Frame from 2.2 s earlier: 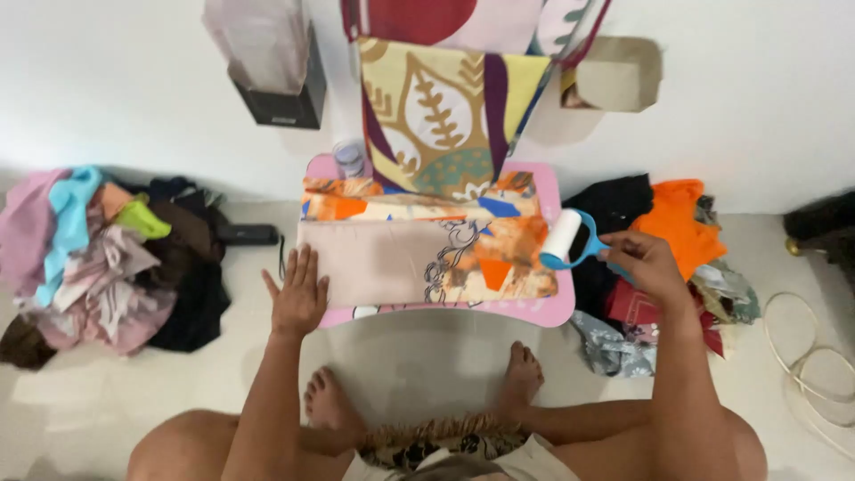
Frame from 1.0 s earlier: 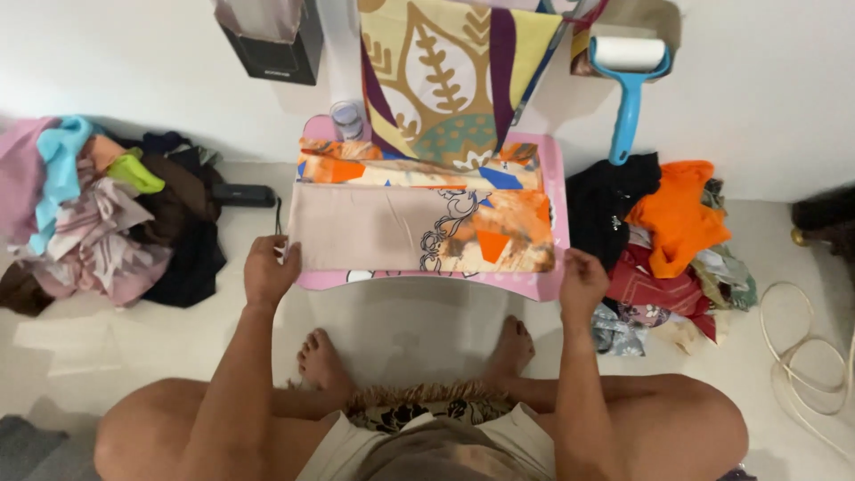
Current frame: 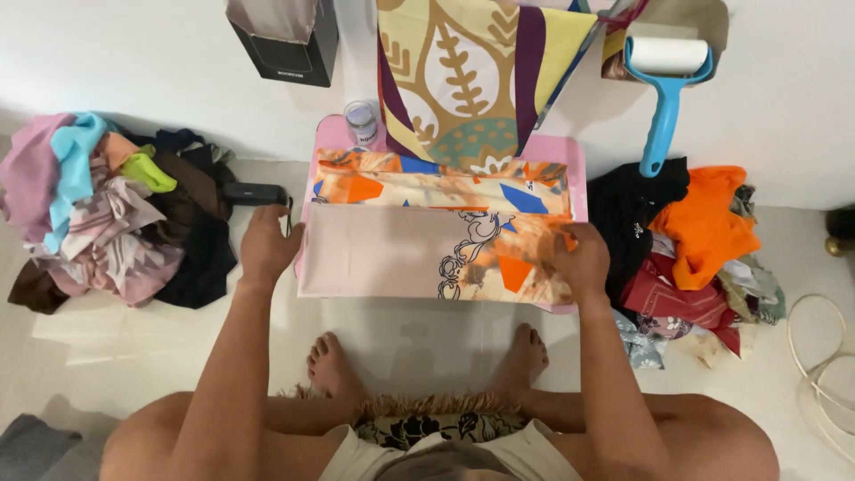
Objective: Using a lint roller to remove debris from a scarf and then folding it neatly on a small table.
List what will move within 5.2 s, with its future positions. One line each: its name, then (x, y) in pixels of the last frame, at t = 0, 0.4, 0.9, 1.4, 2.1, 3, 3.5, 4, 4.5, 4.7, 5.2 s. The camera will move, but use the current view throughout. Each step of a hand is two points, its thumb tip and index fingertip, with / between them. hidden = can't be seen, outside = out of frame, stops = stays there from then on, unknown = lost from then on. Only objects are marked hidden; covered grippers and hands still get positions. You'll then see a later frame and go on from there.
orange and beige patterned scarf: (437, 228) (443, 232) (439, 233) (437, 231) (434, 254) (434, 247) (438, 253) (437, 215) (436, 223) stops
left hand: (298, 227)/(284, 213) (328, 175)/(337, 154) (322, 157)/(321, 155) (297, 177)/(305, 172) (288, 239)/(291, 232) (300, 283)/(304, 277) (304, 229)/(304, 225) (304, 127)/(303, 123) (315, 209)/(310, 187) (317, 217)/(315, 203) (307, 216)/(303, 210)
right hand: (557, 240)/(562, 231) (553, 182)/(548, 164) (558, 167)/(550, 161) (587, 191)/(578, 181) (595, 243)/(588, 239) (548, 281)/(550, 283) (578, 215)/(575, 232) (576, 138)/(570, 150) (548, 222)/(550, 204) (550, 230)/(545, 210) (564, 234)/(563, 225)

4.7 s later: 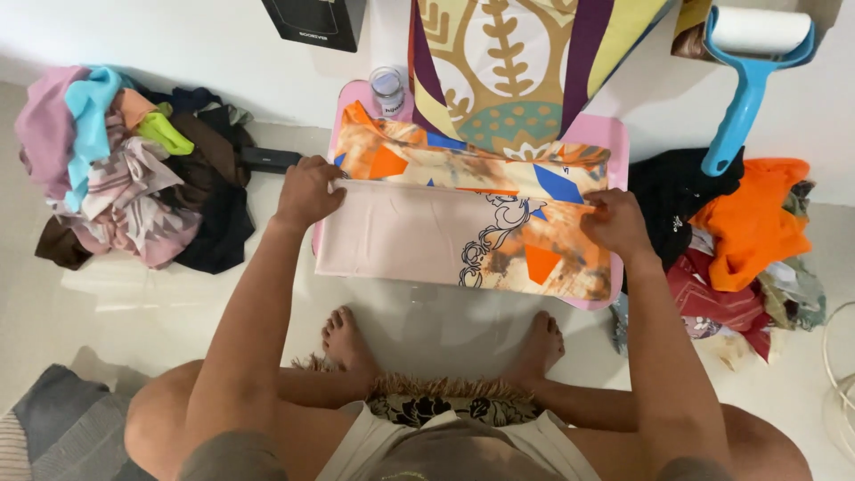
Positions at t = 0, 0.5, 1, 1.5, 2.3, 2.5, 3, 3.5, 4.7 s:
left hand: (342, 192)/(340, 178) (332, 192)/(328, 185) (309, 234)/(316, 229) (326, 181)/(324, 179) (335, 183)/(330, 177) (346, 188)/(340, 169) (391, 209)/(369, 179) (357, 135)/(346, 97) (322, 192)/(326, 183)
right hand: (587, 222)/(584, 200) (603, 227)/(602, 218) (638, 267)/(633, 259) (603, 212)/(608, 206) (597, 209)/(601, 202) (599, 208)/(615, 192) (533, 225)/(555, 192) (587, 163)/(590, 132) (622, 215)/(616, 206)

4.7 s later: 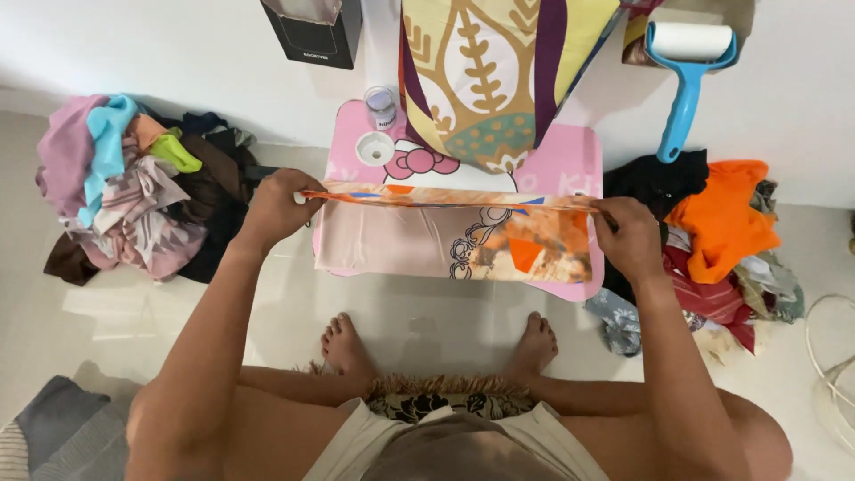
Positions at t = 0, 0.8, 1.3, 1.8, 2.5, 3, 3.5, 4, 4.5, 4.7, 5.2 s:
left hand: (319, 202)/(322, 193) (327, 264)/(327, 263) (313, 203)/(317, 199) (303, 181)/(309, 169) (321, 269)/(324, 270) (319, 269)/(319, 268) (320, 261)/(317, 256) (321, 268)/(319, 267) (348, 263)/(339, 248) (391, 239)/(383, 217) (442, 224)/(444, 197)
right hand: (598, 214)/(592, 205) (566, 278)/(563, 275) (599, 221)/(595, 214) (621, 193)/(616, 185) (574, 279)/(567, 274) (569, 283)/(566, 281) (578, 267)/(571, 264) (570, 279)/(569, 276) (559, 273)/(556, 262) (516, 247)/(520, 231) (451, 226)/(458, 199)

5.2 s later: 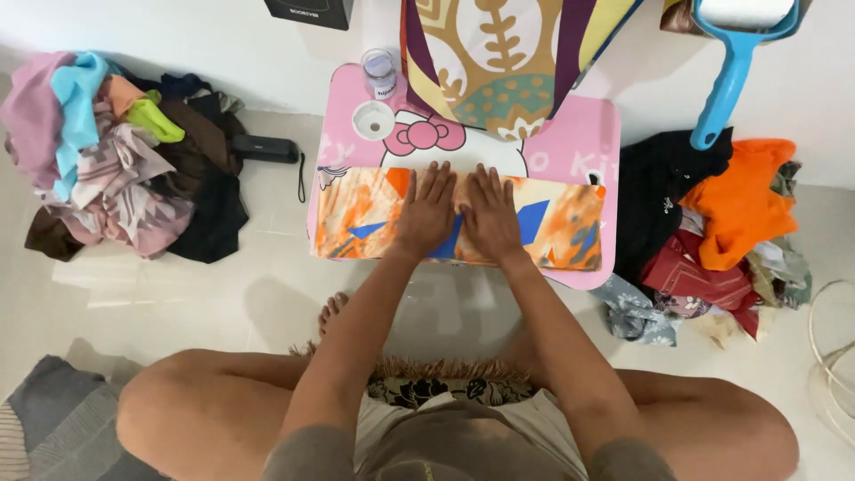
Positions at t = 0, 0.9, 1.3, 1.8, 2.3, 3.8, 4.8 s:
blue lint roller: (739, 49) (739, 49) (739, 49) (739, 49) (739, 49) (642, 119) (320, 167)
left hand: (451, 202)/(454, 173) (385, 204)/(361, 167) (375, 192)/(353, 158) (367, 192)/(344, 156) (367, 191)/(337, 154) (483, 291)/(480, 250) (459, 282)/(452, 257)
right hand: (461, 204)/(469, 175) (538, 216)/(563, 180) (535, 207)/(560, 173) (538, 207)/(562, 173) (566, 203)/(588, 175) (664, 169)/(682, 128) (347, 173)/(338, 155)

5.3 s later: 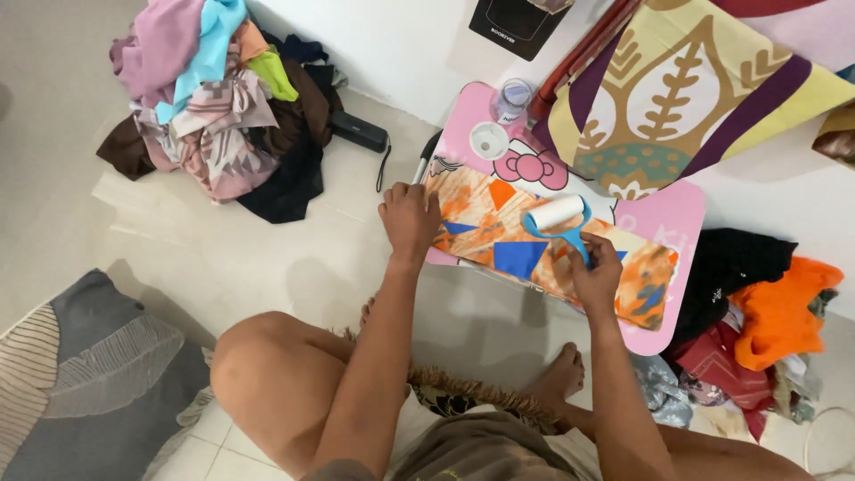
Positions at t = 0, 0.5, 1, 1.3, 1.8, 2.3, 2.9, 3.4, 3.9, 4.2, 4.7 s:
blue lint roller: (562, 226) (543, 211) (491, 181) (507, 174) (506, 174) (526, 189) (528, 205) (462, 170) (512, 173) (474, 180) (528, 186)
left hand: (436, 197)/(424, 192) (452, 199)/(458, 191) (426, 188)/(430, 173) (442, 177)/(441, 154) (431, 160)/(438, 156) (438, 162)/(427, 155) (427, 166)/(409, 164) (417, 228)/(411, 225) (420, 234)/(413, 231) (419, 229)/(411, 228) (416, 217)/(406, 208)
right hand: (570, 248)/(582, 235) (525, 236)/(525, 221) (459, 215)/(462, 212) (475, 211)/(478, 208) (476, 210)/(479, 209) (519, 221)/(514, 207) (540, 235)/(546, 206) (483, 187)/(474, 166) (530, 196)/(530, 175) (494, 198)/(487, 177) (545, 216)/(551, 192)

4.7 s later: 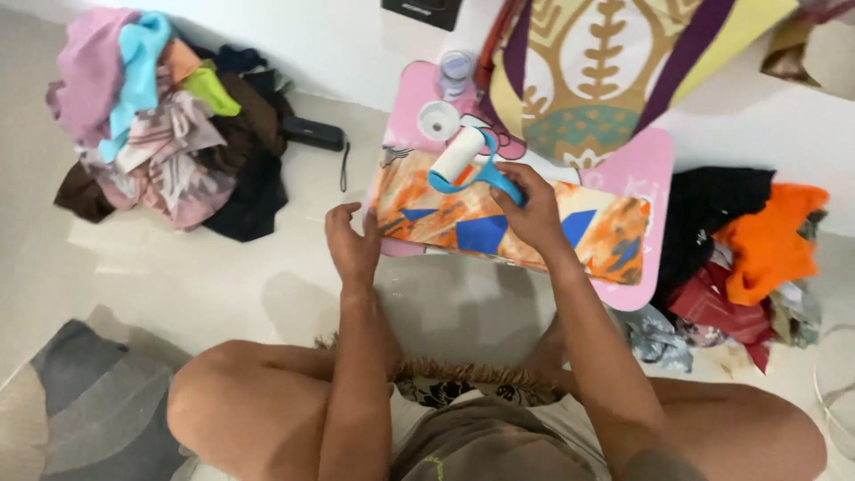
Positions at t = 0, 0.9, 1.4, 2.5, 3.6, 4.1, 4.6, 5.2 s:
blue lint roller: (474, 166) (741, 184) (637, 211) (401, 164) (507, 218) (498, 186) (534, 210) (602, 240)
left hand: (371, 213)/(359, 206) (622, 274)/(627, 258) (573, 251)/(575, 236) (371, 214)/(354, 226) (389, 215)/(377, 162) (386, 191)/(389, 184) (388, 188)/(385, 183) (389, 204)/(393, 187)
right hand: (495, 193)/(496, 167) (759, 207)/(769, 187) (656, 223)/(655, 211) (422, 172)/(414, 157) (529, 230)/(525, 209) (518, 196)/(514, 177) (559, 224)/(553, 204) (628, 256)/(629, 239)

